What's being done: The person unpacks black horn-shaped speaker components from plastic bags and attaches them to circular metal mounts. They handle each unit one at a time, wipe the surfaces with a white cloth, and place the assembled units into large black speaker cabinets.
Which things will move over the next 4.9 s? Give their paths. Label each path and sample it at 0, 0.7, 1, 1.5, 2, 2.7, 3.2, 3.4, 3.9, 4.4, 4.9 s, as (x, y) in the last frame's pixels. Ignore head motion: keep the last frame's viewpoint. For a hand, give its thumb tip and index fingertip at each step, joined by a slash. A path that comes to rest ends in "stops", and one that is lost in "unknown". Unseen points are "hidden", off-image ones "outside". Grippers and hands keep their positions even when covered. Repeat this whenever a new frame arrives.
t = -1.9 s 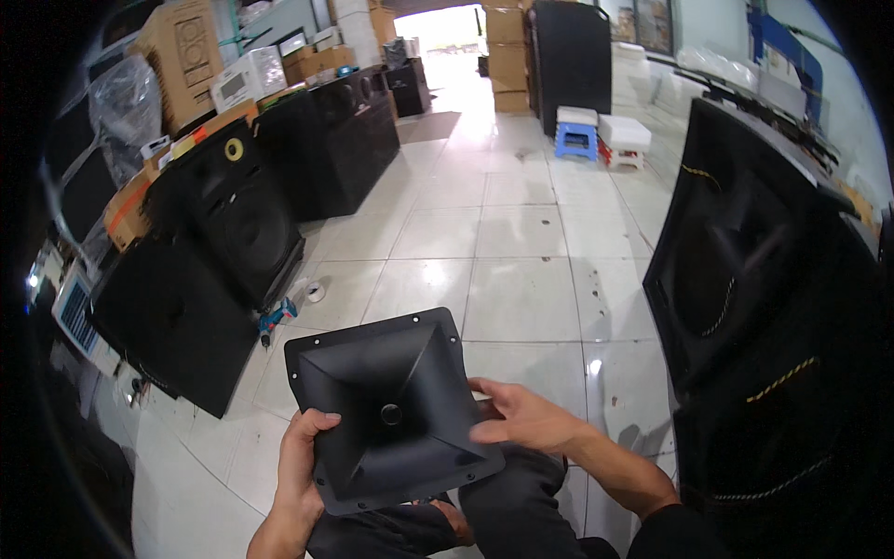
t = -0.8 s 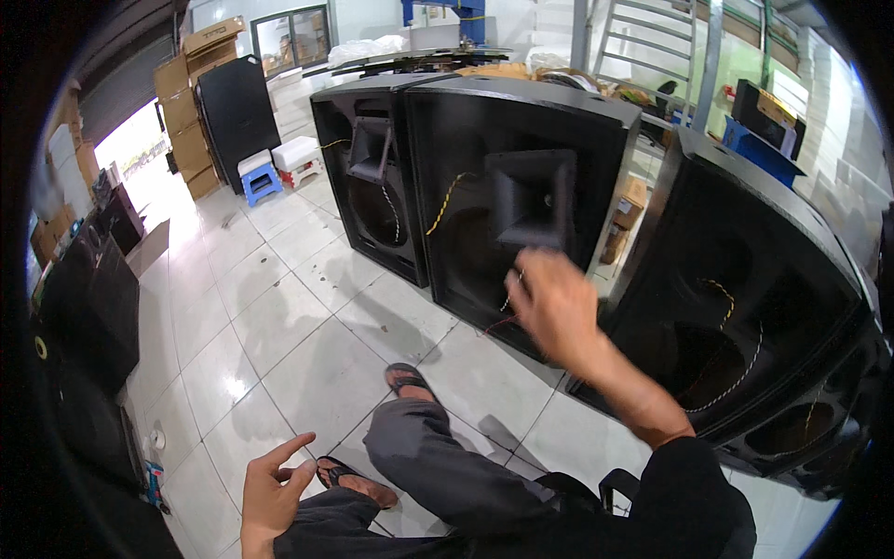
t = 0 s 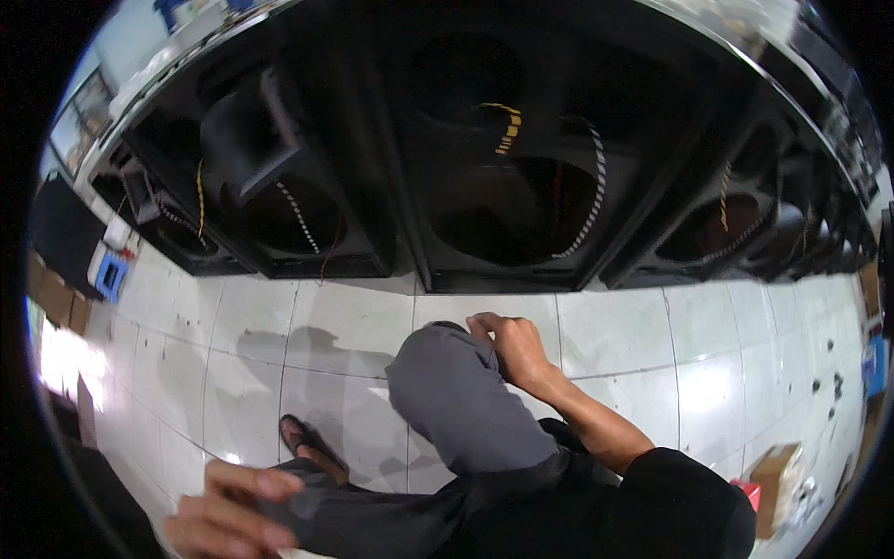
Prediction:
red plastic stool: (746, 496) (746, 496) (720, 522) (731, 523) (728, 538) outside outside outside outside outside outside
cardboard box of wrappers: (777, 488) (777, 488) (777, 488) (777, 488) (777, 488) (777, 488) (777, 488) (777, 488) (768, 482) (803, 438) (803, 438)
right hand: (473, 325)/(480, 323) (688, 428)/(693, 418) (713, 510)/(733, 514) (700, 531)/(722, 538) (691, 540)/(719, 542) outside outside outside outside outside outside

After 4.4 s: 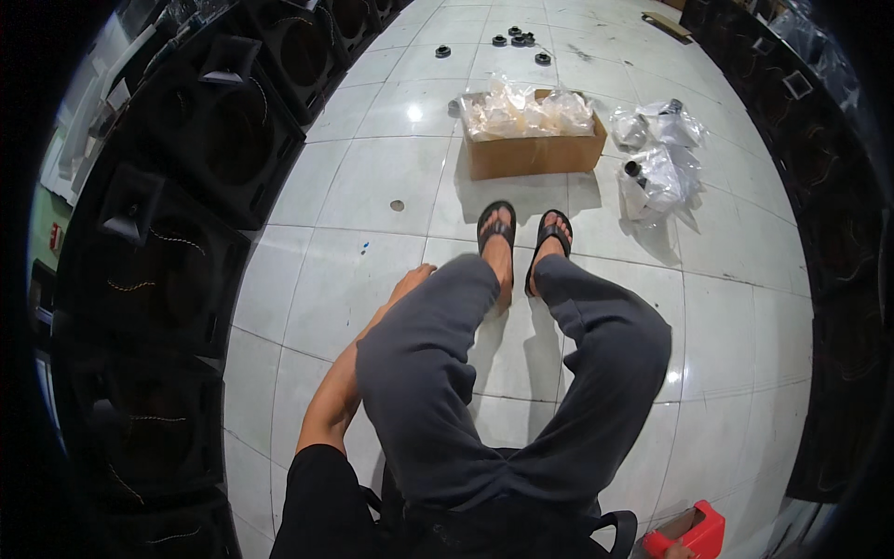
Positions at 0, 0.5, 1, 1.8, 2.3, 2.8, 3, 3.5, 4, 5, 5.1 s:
red plastic stool: (691, 534) (725, 457) (744, 389) (762, 342) (771, 346) (755, 312) stops
cardboard box of wrappers: (532, 131) (532, 131) (526, 130) (564, 97) stops
round metal speaker driver: (455, 108) (455, 108) (455, 108) (455, 108) (450, 119) (439, 120) (446, 117) (457, 108) stops
black speaker horn: (640, 173) (640, 173) (640, 173) (640, 173) (640, 173) (640, 173) (640, 173) (651, 177) (634, 113) (641, 105) (645, 111)
white paper and plastic wrapping: (661, 184) (661, 184) (661, 184) (661, 184) (661, 184) (661, 184) (661, 184) (653, 171) (649, 105) (629, 131) (631, 134)
left hand: (440, 287)/(433, 263) (440, 198)/(425, 186) (479, 132)/(455, 130) (484, 94)/(460, 86) (462, 128)/(436, 117) (443, 129)/(431, 117) (448, 127)/(434, 116) (541, 115)/(546, 113) (628, 105)/(623, 94) (611, 107)/(618, 82) (615, 110)/(625, 103)
right hand: (676, 541)/(691, 555) (712, 463)/(732, 478) (734, 398)/(754, 413) (750, 341)/(767, 361) (748, 346)/(758, 369) (686, 252)/(700, 256) (648, 210)/(671, 204) (642, 191)/(663, 177) (618, 116)/(642, 107) (668, 118)/(670, 124) (671, 122)/(669, 126)

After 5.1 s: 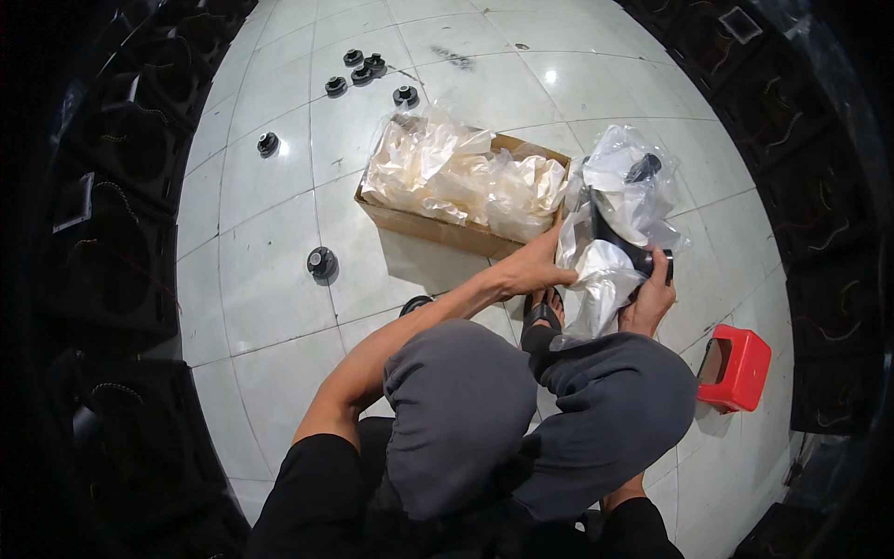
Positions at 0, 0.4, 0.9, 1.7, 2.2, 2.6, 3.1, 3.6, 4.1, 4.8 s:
black speaker horn: (619, 245) (594, 248) (538, 283) (559, 301) (546, 286) (588, 288) (649, 268) (645, 276) (647, 265) (681, 248)
white paper and plastic wrapping: (594, 275) (556, 267) (547, 231) (551, 252) (547, 230) (515, 272) (492, 211) (521, 195) (508, 191) (518, 188)
left hand: (575, 276)/(582, 229) (559, 224)/(556, 162) (525, 211)/(533, 194) (529, 272)/(546, 215) (511, 210)/(516, 213) (527, 205)/(511, 176) (470, 173)/(471, 164) (519, 219)/(518, 186) (515, 227)/(517, 186) (348, 262)/(312, 253)
right hand: (658, 249)/(650, 244) (647, 254)/(641, 227) (600, 295)/(603, 265) (606, 258)/(607, 271) (606, 266)/(607, 266) (640, 262)/(622, 267) (642, 278)/(629, 283) (670, 306)/(668, 309) (663, 293)/(666, 293) (672, 281)/(682, 275)

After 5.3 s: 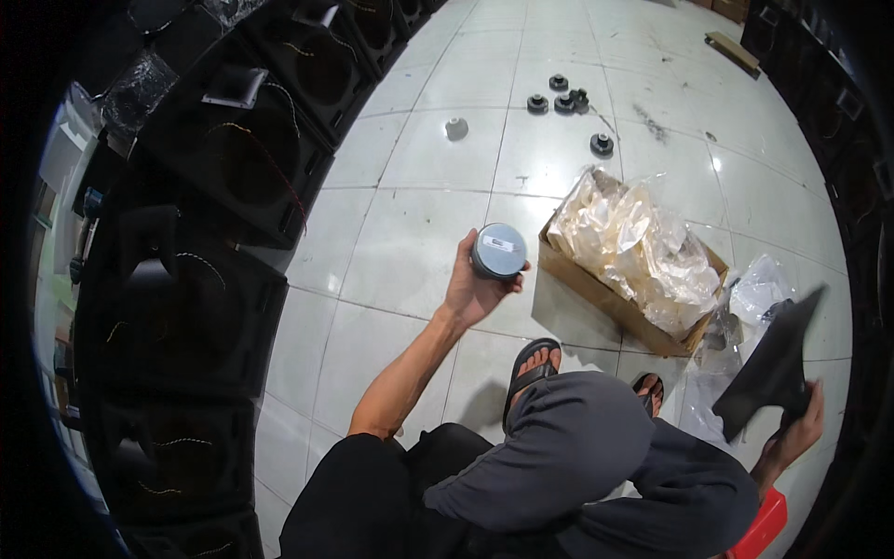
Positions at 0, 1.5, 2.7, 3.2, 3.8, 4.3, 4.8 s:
round metal speaker driver: (499, 252) (629, 455) (633, 399) (624, 393) (686, 384) (680, 412) (658, 396)
black speaker horn: (774, 369) (633, 341) (609, 316) (599, 306) (594, 297) (581, 332) (579, 321)
left hand: (471, 230)/(514, 244) (636, 369)/(670, 413) (619, 403)/(617, 349) (597, 354)/(604, 334) (594, 336)/(620, 325) (640, 365)/(667, 358) (621, 346)/(665, 350)
right hand: (815, 389)/(808, 380) (664, 409)/(691, 415) (611, 410)/(622, 377) (614, 397)/(636, 367) (629, 407)/(642, 365) (669, 416)/(685, 377) (655, 421)/(696, 345)

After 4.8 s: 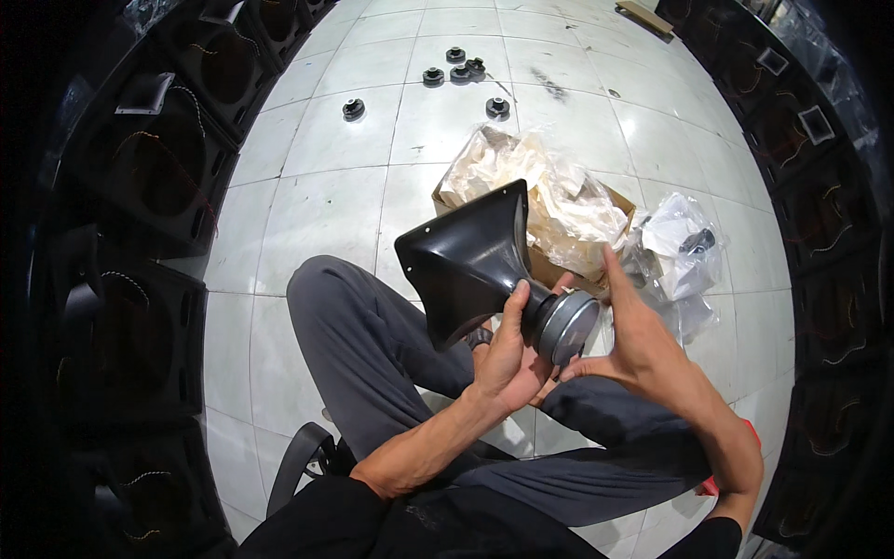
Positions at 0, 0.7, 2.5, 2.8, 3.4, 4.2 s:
round metal speaker driver: (566, 327) (568, 323) (562, 331) (566, 331) (652, 311) (618, 315)
black speaker horn: (472, 266) (468, 269) (473, 271) (473, 260) (500, 266) (517, 343)
left hand: (520, 285)/(572, 285) (520, 288)/(565, 291) (519, 298)/(567, 304) (516, 295)/(553, 297) (511, 317)/(535, 314) (459, 276)/(472, 256)
right hand: (571, 356)/(602, 273) (565, 354)/(586, 292) (567, 369)/(586, 299) (567, 371)/(559, 306) (657, 327)/(637, 286) (613, 327)/(621, 311)

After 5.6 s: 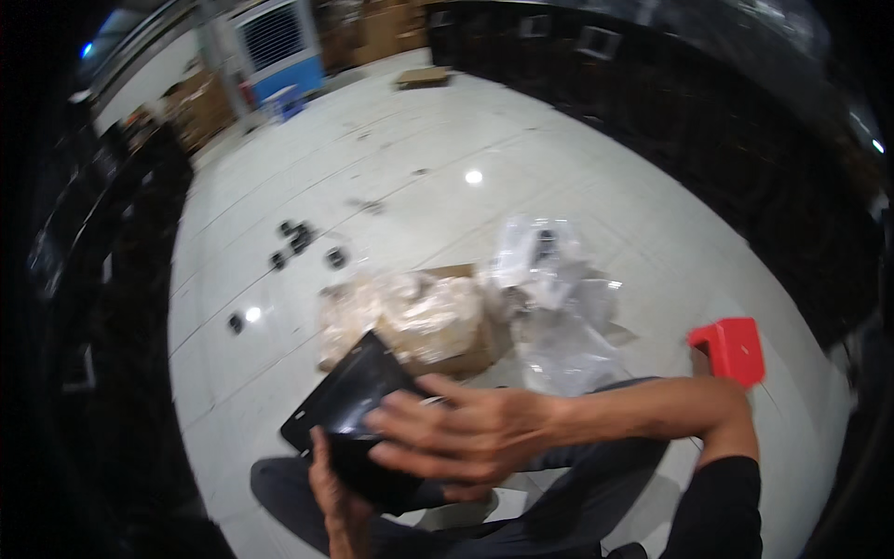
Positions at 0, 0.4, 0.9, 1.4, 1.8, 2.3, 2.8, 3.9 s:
round metal speaker driver: (433, 419) (408, 420) (417, 364) (430, 432) (432, 452) (475, 414) (525, 558) hidden
black speaker horn: (356, 419) (331, 415) (343, 411) (370, 402) (349, 403) (344, 437) outside hidden
left hand: (308, 433)/(347, 420) (349, 464)/(291, 444) (298, 467)/(302, 428) (319, 428)/(345, 412) (303, 465)/(318, 443) (326, 464)/(371, 457) outside unknown
right hand: (438, 484)/(396, 441) (413, 452)/(399, 404) (420, 385)/(422, 337) (430, 488)/(409, 470) (425, 492)/(402, 466) (462, 432)/(429, 380) (525, 533)/(493, 499) unknown

